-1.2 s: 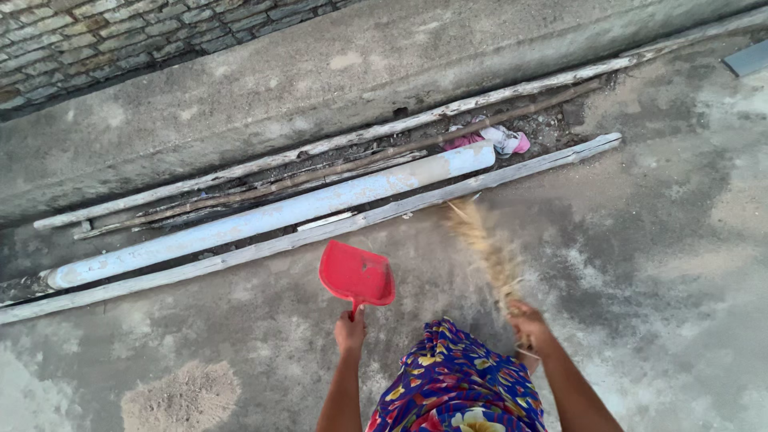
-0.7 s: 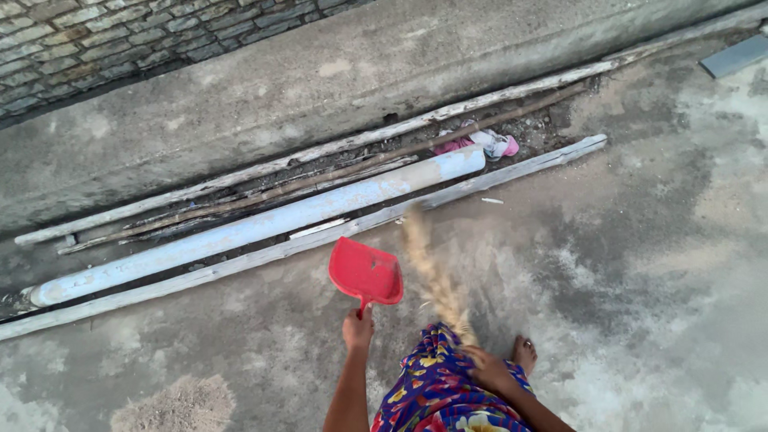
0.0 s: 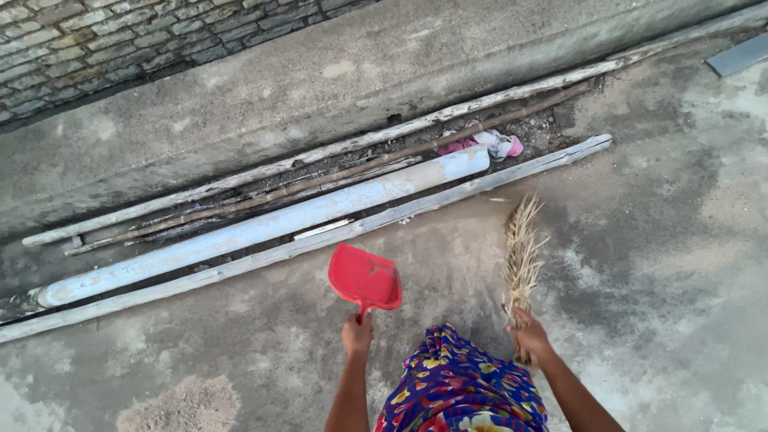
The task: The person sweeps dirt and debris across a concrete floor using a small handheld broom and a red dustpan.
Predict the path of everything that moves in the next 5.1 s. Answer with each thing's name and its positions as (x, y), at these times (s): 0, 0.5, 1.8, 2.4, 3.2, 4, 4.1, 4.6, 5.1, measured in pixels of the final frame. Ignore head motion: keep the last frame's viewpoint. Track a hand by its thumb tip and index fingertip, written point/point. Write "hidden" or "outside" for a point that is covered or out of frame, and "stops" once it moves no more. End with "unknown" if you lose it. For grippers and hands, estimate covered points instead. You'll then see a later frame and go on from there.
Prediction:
red plastic dustpan: (365, 278) (380, 268) (460, 260) (466, 262) (455, 280) (393, 300) (374, 314) (369, 301) (396, 281)
small straw hand broom: (522, 266) (441, 322) (585, 281) (602, 260) (699, 233) (454, 320) (429, 300) (559, 262) (466, 316)
left hand: (371, 304)/(368, 315) (384, 296)/(381, 307) (464, 288)/(458, 298) (472, 291)/(466, 301) (463, 310)/(457, 322) (403, 330)/(402, 341) (384, 343)/(384, 354) (377, 326)/(378, 338) (403, 308)/(401, 320)
right hand: (502, 326)/(509, 303) (463, 376)/(449, 347) (607, 339)/(593, 317) (604, 340)/(598, 312) (670, 272)/(670, 247) (488, 365)/(469, 341) (472, 355)/(457, 331) (535, 311)/(540, 287) (498, 379)/(482, 350)

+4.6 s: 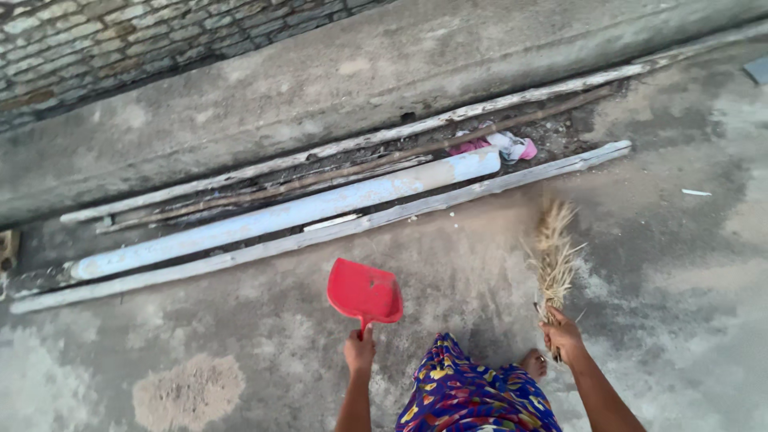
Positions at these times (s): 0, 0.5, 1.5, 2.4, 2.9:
red plastic dustpan: (365, 293) (393, 275) (461, 263) (486, 258) (527, 242)
small straw hand broom: (554, 266) (458, 314) (542, 287) (696, 268) (630, 323)
left hand: (371, 318)/(371, 329) (397, 302)/(394, 313) (465, 290)/(459, 301) (490, 285)/(481, 296) (525, 273)/(514, 283)
right hand: (526, 314)/(534, 290) (484, 378)/(471, 348) (575, 369)/(564, 340) (655, 339)/(668, 303) (653, 381)/(632, 346)

